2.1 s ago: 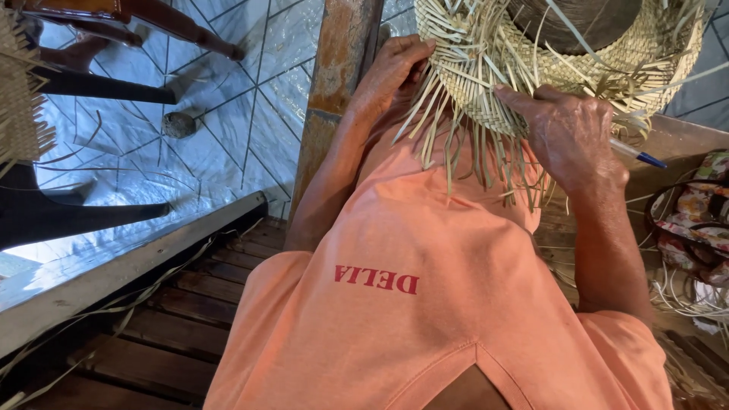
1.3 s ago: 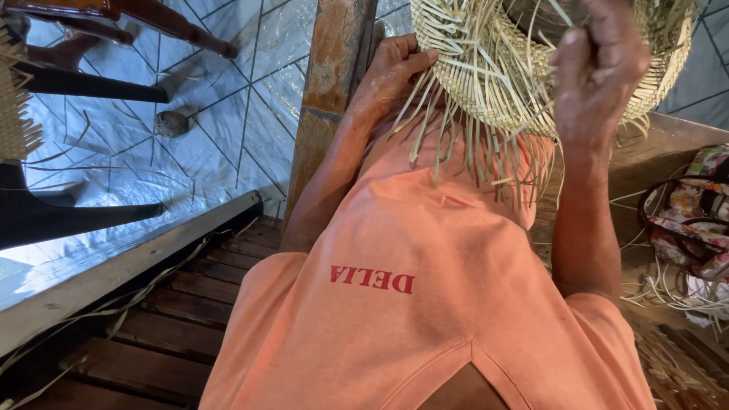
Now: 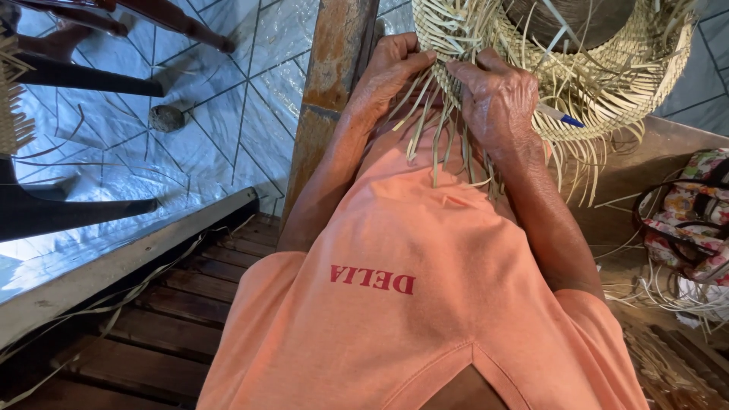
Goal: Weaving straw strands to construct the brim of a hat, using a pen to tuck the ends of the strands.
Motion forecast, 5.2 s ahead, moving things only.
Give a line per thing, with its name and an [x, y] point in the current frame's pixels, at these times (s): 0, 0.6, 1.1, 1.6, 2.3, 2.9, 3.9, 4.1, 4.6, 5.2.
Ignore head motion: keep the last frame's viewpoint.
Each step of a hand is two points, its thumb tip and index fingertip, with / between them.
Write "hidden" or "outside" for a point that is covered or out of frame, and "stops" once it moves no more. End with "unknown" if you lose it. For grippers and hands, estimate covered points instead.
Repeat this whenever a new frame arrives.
white pen with blue cap: [556, 114] [555, 103] [552, 95] [552, 96] [560, 85] [551, 91] [553, 104] [551, 103] [564, 103] [560, 116]
left hand: [437, 53]/[414, 63] [438, 55]/[408, 59] [433, 51]/[401, 61] [423, 41]/[427, 58] [424, 40]/[412, 61] [425, 42]/[415, 62] [430, 55]/[413, 66] stops
right hand: [481, 71]/[448, 59] [476, 64]/[453, 56] [466, 53]/[452, 53] [465, 60]/[447, 58] [466, 61]/[443, 55] [459, 63]/[444, 51] [473, 66]/[444, 51] [467, 64]/[443, 48] [460, 63]/[445, 58] [482, 68]/[448, 50]

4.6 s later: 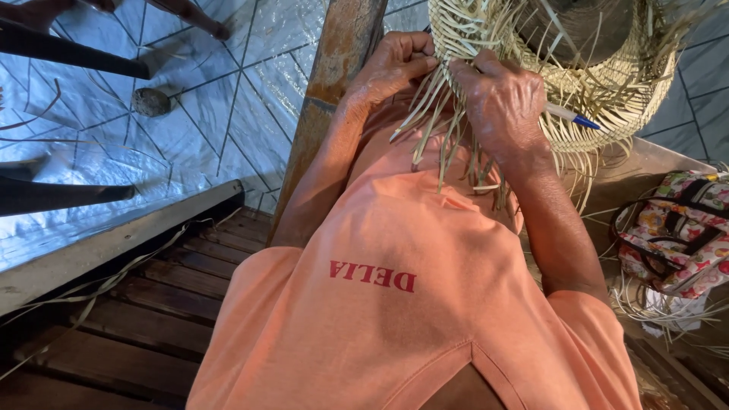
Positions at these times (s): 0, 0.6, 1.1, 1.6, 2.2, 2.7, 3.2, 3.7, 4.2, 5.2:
white pen with blue cap: [568, 115] [563, 128] [553, 118] [567, 112] [553, 112] [549, 113] [551, 109] [548, 122] [550, 110] [568, 110]
left hand: [440, 59]/[424, 70] [443, 59]/[429, 69] [442, 57]/[425, 68] [443, 58]/[428, 69] [439, 55]/[421, 66] [438, 45]/[427, 66] [437, 54]/[424, 63] [442, 52]/[424, 61] [450, 53]/[441, 61] [444, 50]/[439, 58]
right hand: [471, 68]/[457, 62] [491, 75]/[460, 55] [478, 71]/[459, 53] [487, 74]/[456, 51] [465, 57]/[453, 49] [475, 66]/[460, 54] [466, 68]/[454, 60] [478, 59]/[459, 59] [478, 64]/[469, 57] [485, 66]/[464, 53]

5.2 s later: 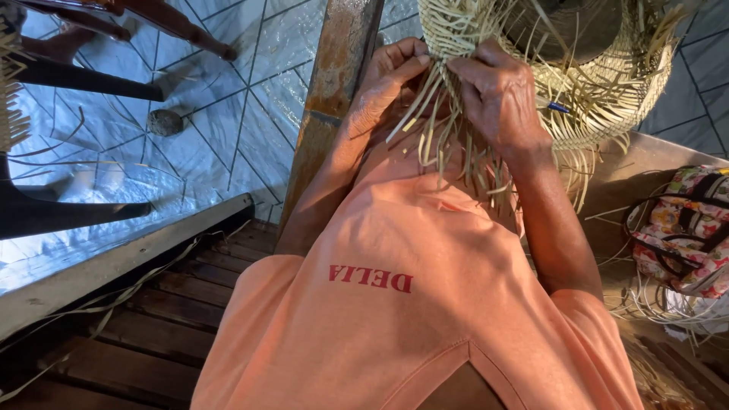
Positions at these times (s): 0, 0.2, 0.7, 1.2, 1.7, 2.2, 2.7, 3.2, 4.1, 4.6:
woven straw hat: [551, 63] [554, 62] [544, 56] [484, 34] [515, 41] [569, 59] [571, 62] [566, 52] [562, 37] [563, 41]
white pen with blue cap: [554, 106] [549, 108] [521, 108] [481, 88] [500, 95] [546, 111] [546, 115] [533, 126] [532, 112] [533, 114]
left hand: [429, 56]/[425, 64] [430, 49]/[403, 68] [429, 60]/[426, 59] [380, 63]/[381, 79] [400, 103]/[395, 118] [408, 102]/[410, 114] [431, 53]/[446, 52] [444, 82]/[452, 76] [411, 51]/[416, 58] [419, 66]/[436, 54]
right hand: [470, 69]/[449, 58] [467, 73]/[456, 60] [444, 65]/[442, 64] [403, 58]/[394, 57] [433, 69]/[424, 61] [476, 57]/[470, 60] [476, 62]/[470, 60] [468, 77]/[460, 71] [466, 61]/[457, 59] [466, 63]/[458, 60]

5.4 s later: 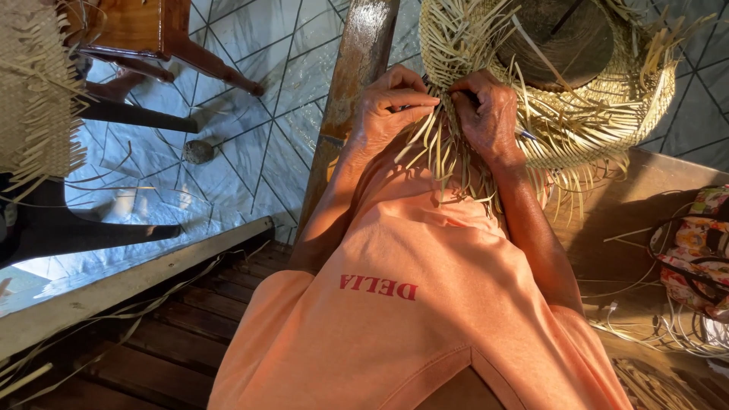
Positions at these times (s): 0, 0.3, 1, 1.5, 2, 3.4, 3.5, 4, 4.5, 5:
left hand: [432, 107]/[437, 97] [409, 94]/[415, 83] [434, 96]/[439, 92] [431, 139]/[428, 144] [418, 99]/[429, 94] [429, 90]/[427, 89] [429, 89]/[427, 89] [429, 86]/[424, 88] [435, 85]/[430, 75] [431, 83]/[425, 89]

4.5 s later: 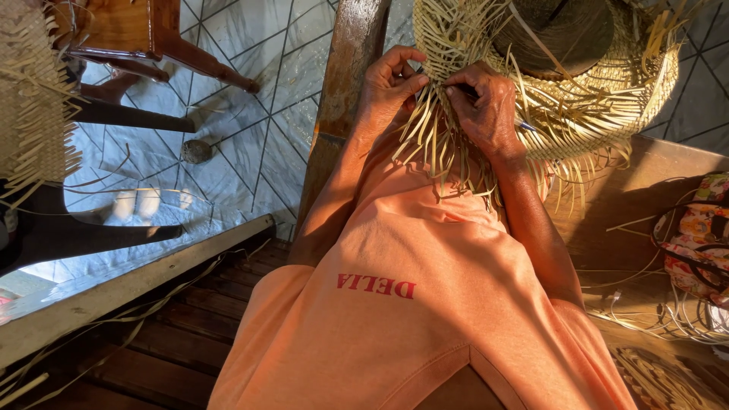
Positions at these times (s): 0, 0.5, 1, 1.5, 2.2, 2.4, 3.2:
white pen with blue cap: [525, 126] [524, 126] [536, 122] [548, 122] [551, 128] [562, 125] [611, 142]
left hand: [428, 78]/[423, 67] [424, 76]/[418, 82] [424, 74]/[416, 66] [429, 78]/[415, 71] [435, 73]/[419, 84] [433, 73]/[417, 84] [432, 71]/[415, 91]
right hand: [451, 87]/[447, 84] [449, 87]/[446, 85] [452, 85]/[445, 79] [471, 97]/[446, 82] [478, 97]/[445, 85] [474, 97]/[447, 87] [512, 119]/[475, 101]

